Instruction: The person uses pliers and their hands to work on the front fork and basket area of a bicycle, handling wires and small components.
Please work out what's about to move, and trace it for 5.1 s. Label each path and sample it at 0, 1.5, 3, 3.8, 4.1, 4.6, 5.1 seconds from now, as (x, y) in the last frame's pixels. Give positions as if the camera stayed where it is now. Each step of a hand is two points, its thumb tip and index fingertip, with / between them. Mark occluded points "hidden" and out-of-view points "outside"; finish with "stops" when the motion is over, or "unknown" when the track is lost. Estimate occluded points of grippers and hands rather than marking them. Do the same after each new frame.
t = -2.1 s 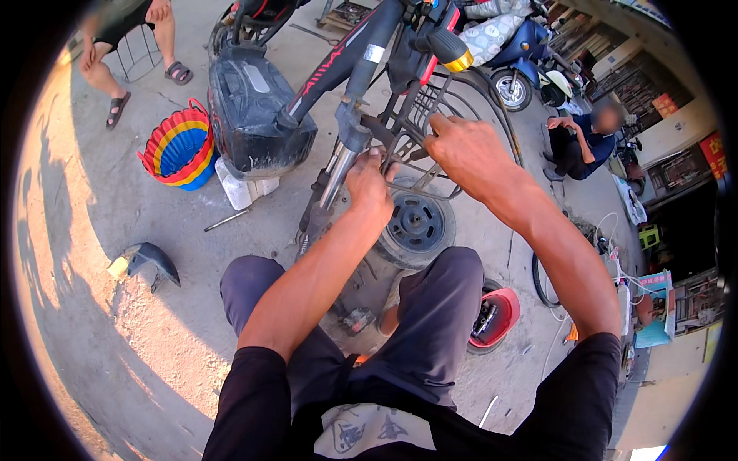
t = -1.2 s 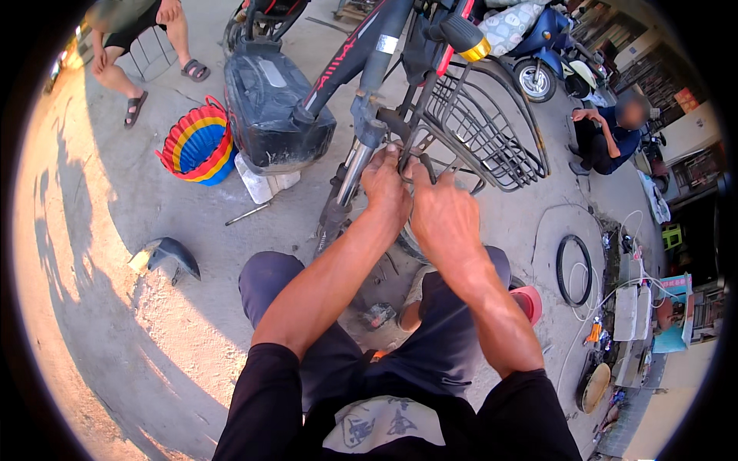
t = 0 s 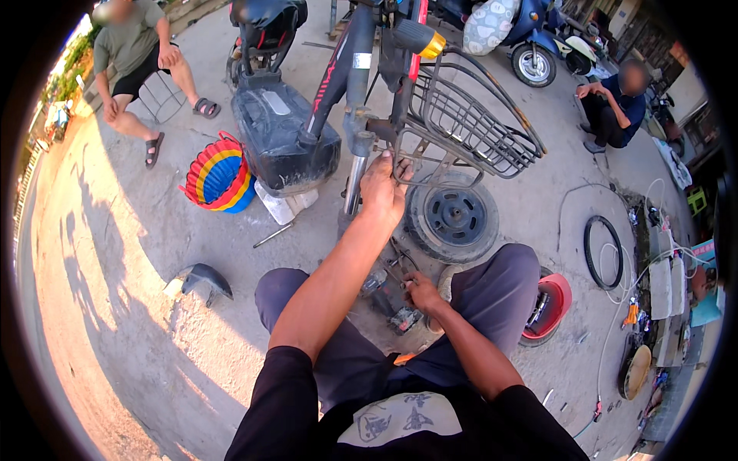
left hand: (386, 154)/(392, 153) (385, 153)/(391, 150) (410, 161)/(414, 158) (416, 160)/(413, 162) (403, 170)/(402, 163) (385, 171)/(387, 158) (380, 160)/(384, 162)
right hand: (406, 283)/(404, 274) (409, 156)/(419, 176) (431, 171)/(427, 154) (435, 166)/(434, 158) (437, 166)/(434, 159) (417, 183)/(415, 161) (403, 178)/(403, 155)

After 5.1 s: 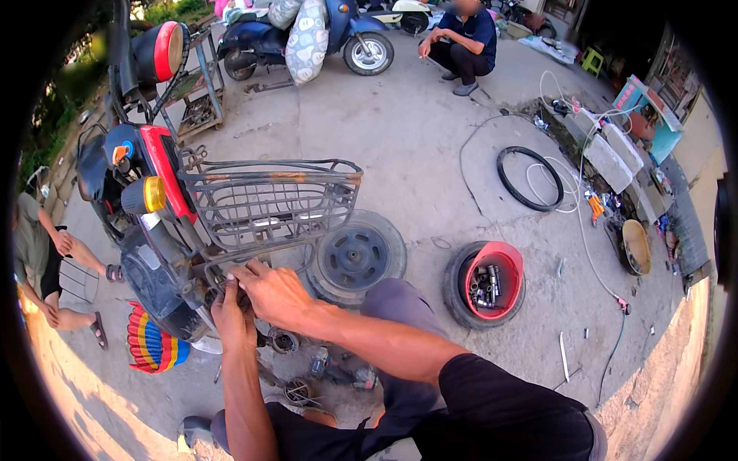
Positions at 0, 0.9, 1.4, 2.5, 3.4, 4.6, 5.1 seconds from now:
left hand: (231, 280)/(237, 279) (216, 281)/(218, 262) (219, 275)/(230, 270) (233, 300)/(225, 285) (236, 290)/(233, 271) (248, 282)/(247, 270) (251, 274)/(257, 273)
right hand: (252, 292)/(240, 270) (234, 296)/(229, 275) (245, 286)/(243, 274) (253, 292)/(248, 274) (261, 272)/(259, 265) (236, 324)/(216, 295) (255, 276)/(253, 267)

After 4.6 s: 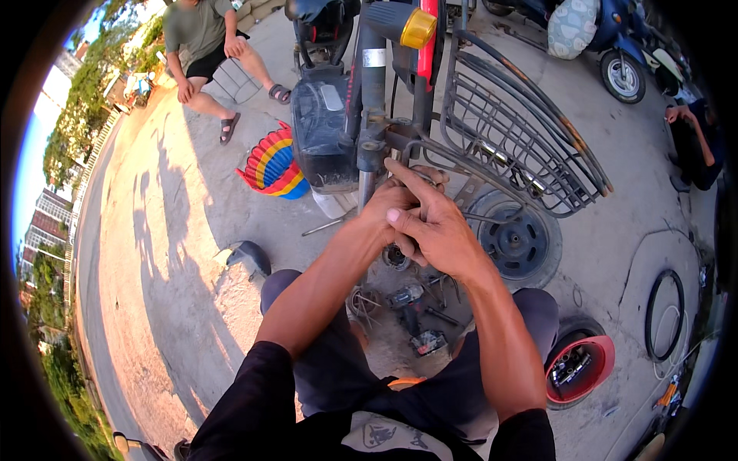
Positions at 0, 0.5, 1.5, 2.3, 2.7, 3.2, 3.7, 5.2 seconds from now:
left hand: (425, 184)/(431, 173) (436, 179)/(440, 182) (437, 182)/(441, 183) (438, 186)/(442, 174) (441, 176)/(443, 181) (441, 173)/(445, 162) (436, 170)/(444, 167) (431, 181)/(432, 171)
right hand: (392, 213)/(391, 172) (445, 186)/(448, 176) (448, 189)/(450, 164) (443, 191)/(448, 166) (447, 190)/(455, 169) (451, 187)/(457, 165) (454, 187)/(460, 167) (581, 186)/(599, 168)

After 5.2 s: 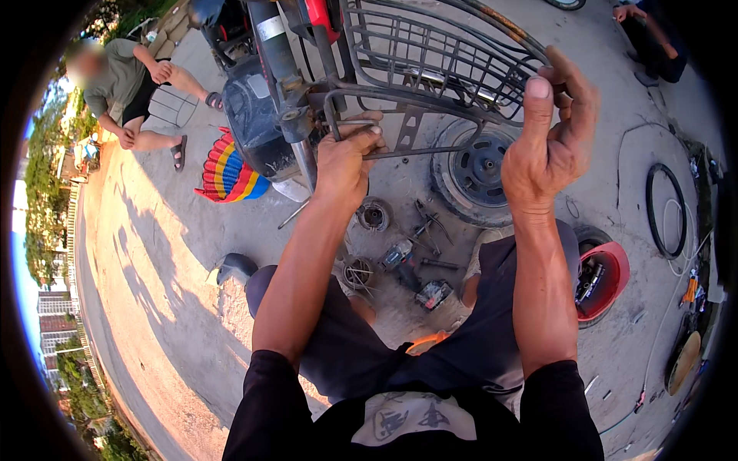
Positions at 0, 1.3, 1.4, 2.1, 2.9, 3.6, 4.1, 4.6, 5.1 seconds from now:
small metal wrench: hidden hidden hidden hidden hidden hidden hidden (381, 123) (365, 124)
bicycle front fork with wire basket: (444, 58) (418, 137) (398, 140) (280, 121) (478, 132) (451, 50) (439, 48) (438, 50) (433, 54)
left hand: (374, 132)/(372, 122) (242, 145)/(270, 126) (234, 153)/(261, 133) (209, 178)/(225, 160) (299, 166)/(302, 150) (389, 134)/(389, 122) (390, 112)/(392, 112) (384, 121)/(381, 105) (346, 134)/(353, 123)
right hand: (532, 82)/(548, 58) (365, 353)/(419, 275) (345, 374)/(372, 314) outside/(232, 414) (457, 298)/(553, 207) (566, 112)/(558, 100) (468, 139)/(483, 105) (394, 124)/(391, 87) (386, 127)/(392, 121)

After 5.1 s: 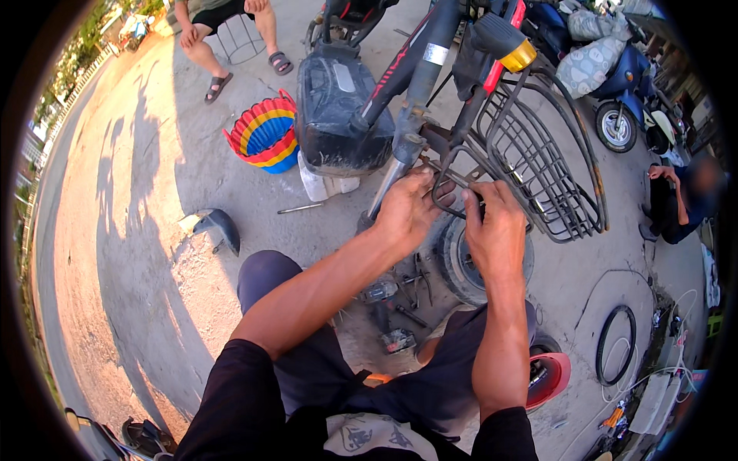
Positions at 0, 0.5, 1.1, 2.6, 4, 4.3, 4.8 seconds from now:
small metal wrench: (458, 180) (464, 197) (471, 170) (472, 166) (473, 169) (471, 187) (481, 193)
left hand: (431, 176)/(439, 169) (435, 164)/(442, 158) (454, 159)/(456, 158) (446, 161)/(451, 158) (445, 162)/(449, 157) (447, 163)/(450, 160) (452, 160)/(456, 159)
right hand: (474, 192)/(479, 190) (474, 191)/(472, 199) (481, 191)/(482, 178) (484, 190)/(484, 182) (483, 195)/(485, 186) (485, 203)/(488, 193) (497, 205)/(496, 196)

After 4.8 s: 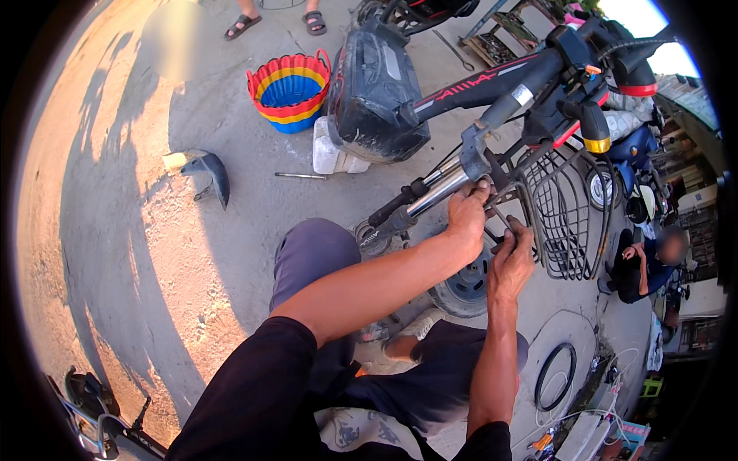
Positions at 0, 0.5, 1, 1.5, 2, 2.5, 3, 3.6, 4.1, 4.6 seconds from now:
small metal wrench: (500, 217) (505, 215) (505, 216) (511, 220) (538, 220) (526, 223) (505, 238) (466, 203) hidden hidden
small dark bolt: hidden hidden hidden hidden (446, 230) (342, 257) (343, 210) (465, 216) (482, 182) hidden
left hand: (486, 181)/(489, 180) (479, 180)/(483, 179) (469, 176)/(473, 171) (466, 177)/(471, 178) (438, 236)/(439, 238) (341, 262)/(342, 263) (331, 214)/(326, 197) (450, 237)/(468, 220) (472, 188)/(481, 179) (519, 155)/(517, 150)
right hand: (511, 231)/(512, 223) (516, 225)/(519, 218) (520, 229)/(520, 222) (523, 230)/(525, 223) (544, 233)/(542, 227) (544, 233)/(540, 226) (514, 229)/(508, 226) (479, 195)/(471, 199) (488, 203)/(490, 202) (519, 173)/(528, 164)

